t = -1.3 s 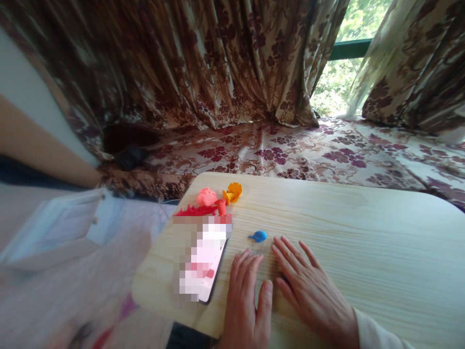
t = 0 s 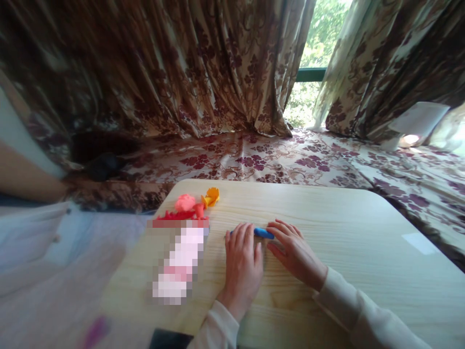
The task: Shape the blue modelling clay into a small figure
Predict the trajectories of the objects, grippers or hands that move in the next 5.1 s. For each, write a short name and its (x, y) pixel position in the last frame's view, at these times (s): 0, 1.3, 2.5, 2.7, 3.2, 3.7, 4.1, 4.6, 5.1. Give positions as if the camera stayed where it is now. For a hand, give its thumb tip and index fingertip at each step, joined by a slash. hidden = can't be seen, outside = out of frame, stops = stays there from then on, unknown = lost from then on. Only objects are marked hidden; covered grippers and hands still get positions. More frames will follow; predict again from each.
blue clay roll: (264, 234) (248, 270) (262, 262) stops
small blue clay ball: (234, 235) (234, 235) (258, 238) (281, 232) hidden hidden hidden hidden hidden
left hand: (256, 247)/(256, 229) (224, 275)/(228, 257) (249, 241)/(251, 236) (239, 259)/(241, 251) (236, 274)/(239, 260) stops
right hand: (271, 242)/(265, 232) (248, 276)/(241, 250) (261, 242)/(253, 236) (280, 232)/(268, 226) (282, 243)/(268, 230) (289, 248)/(277, 232) (290, 244)/(279, 228) (292, 246)/(282, 229) (297, 246)/(288, 230)

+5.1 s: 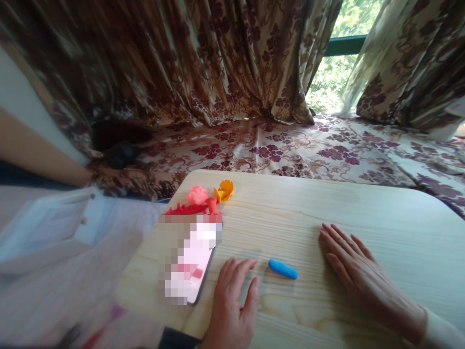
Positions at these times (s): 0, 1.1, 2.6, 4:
right hand: (324, 252)/(312, 232) (315, 254)/(298, 233) (313, 261)/(298, 238) (333, 262)/(319, 236)

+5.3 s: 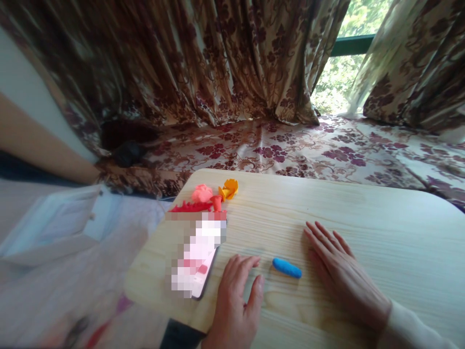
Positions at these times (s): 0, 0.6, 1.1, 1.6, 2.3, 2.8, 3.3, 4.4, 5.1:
small blue clay ball: hidden hidden (325, 233) hidden hidden hidden hidden (267, 230) (247, 245)
left hand: (258, 278)/(261, 261) (258, 278)/(260, 261) (286, 198)/(298, 196) (279, 188)/(306, 186) (273, 190)/(293, 181) (275, 191)/(297, 183) unknown
right hand: (314, 255)/(303, 231) (324, 249)/(316, 227) (335, 235)/(316, 221) (291, 206)/(287, 189) (283, 227)/(280, 196) (283, 227)/(279, 198) (288, 225)/(282, 196) (289, 197)/(279, 186) (232, 192)/(230, 191)

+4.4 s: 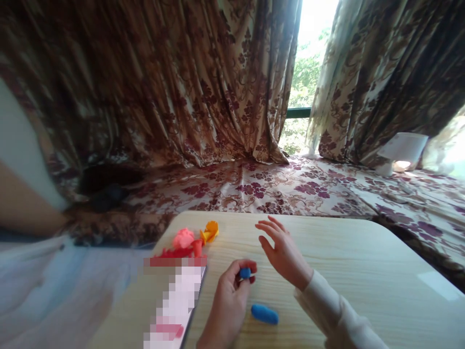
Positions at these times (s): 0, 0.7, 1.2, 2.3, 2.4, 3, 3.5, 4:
small blue clay ball: (245, 273) (227, 295) stops
yellow-orange plastic mould: (210, 231) (212, 230) (219, 224) (211, 220) (210, 220) (207, 217) (205, 211) (198, 226)
pink plastic mould: (184, 238) (184, 238) (185, 240) (181, 227) (180, 227) (170, 224) (175, 221) (180, 228)
left hand: (253, 281)/(254, 265) (221, 284)/(220, 265) (182, 232)/(174, 224) (186, 229)/(188, 231) (185, 227)/(187, 230) (182, 214)/(179, 219) (184, 220)/(177, 227) (180, 228)/(185, 224)
right hand: (260, 237)/(252, 227) (213, 235)/(211, 235) (216, 222)/(217, 228) (203, 218)/(212, 225) (202, 217)/(212, 225) (209, 211)/(209, 207) (205, 214)/(206, 212) (204, 229)/(199, 221)

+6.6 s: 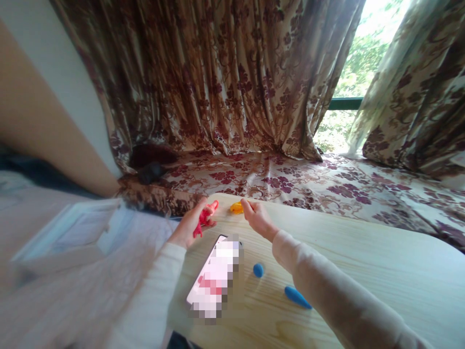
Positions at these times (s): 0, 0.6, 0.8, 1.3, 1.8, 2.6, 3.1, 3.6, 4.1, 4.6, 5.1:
blue clay roll: (297, 297) (297, 297) (297, 297) (297, 297) (297, 297) (314, 258) (311, 272) (311, 274) (309, 275) (320, 286) (328, 284)
small blue clay ball: (258, 269) (258, 269) (258, 269) (258, 269) (258, 269) (283, 270) (280, 260) (255, 233) (244, 236) (287, 277) (285, 281)
long crimson plastic mould: (203, 222) (202, 230) (203, 230) (209, 222) (211, 232) stops
left hand: (207, 201)/(208, 211) (201, 197)/(199, 216) (205, 198)/(203, 216) (213, 229)/(215, 215) (216, 229)/(218, 224) (286, 275)/(290, 270) (279, 267)/(284, 255) (262, 238)/(260, 237) (252, 241)/(250, 238) (286, 264)/(294, 286) (288, 276)/(292, 285)
right hand: (240, 199)/(246, 216) (243, 199)/(247, 214) (239, 204)/(243, 219) (234, 227)/(229, 214) (249, 219)/(239, 216) (316, 248)/(297, 246) (299, 268)/(294, 260) (299, 271)/(294, 260) (299, 274)/(291, 265) (307, 288)/(301, 274) (286, 286)/(283, 277)

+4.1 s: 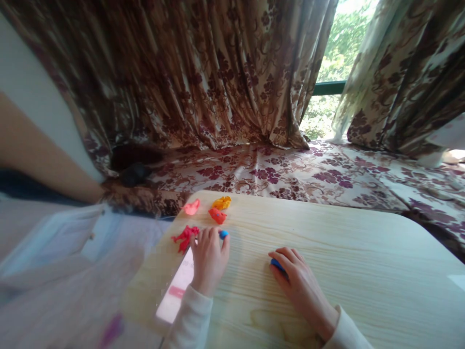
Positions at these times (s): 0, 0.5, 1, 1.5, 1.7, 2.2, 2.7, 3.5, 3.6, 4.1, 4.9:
blue clay roll: (279, 267) (284, 278) stops
small blue clay ball: (223, 234) (259, 270) (257, 274) (262, 283) (262, 283) (264, 289) (265, 295) (264, 291) (264, 292) (264, 295) (265, 299)
left hand: (228, 238)/(227, 236) (256, 259)/(264, 279) (256, 270)/(262, 278) (262, 280)/(266, 282) (260, 281)/(266, 284) (262, 291)/(263, 277) (264, 304)/(267, 289) (257, 302)/(260, 288) (256, 301)/(259, 289) (258, 303)/(261, 289) (252, 310)/(263, 290)
right hand: (273, 265)/(267, 257) (278, 279)/(273, 265) (255, 280)/(252, 271) (262, 291)/(257, 272) (263, 291)/(258, 278) (267, 297)/(260, 281) (270, 304)/(262, 285) (272, 298)/(262, 287) (270, 300)/(262, 285) (270, 303)/(264, 289) (270, 305)/(262, 290)

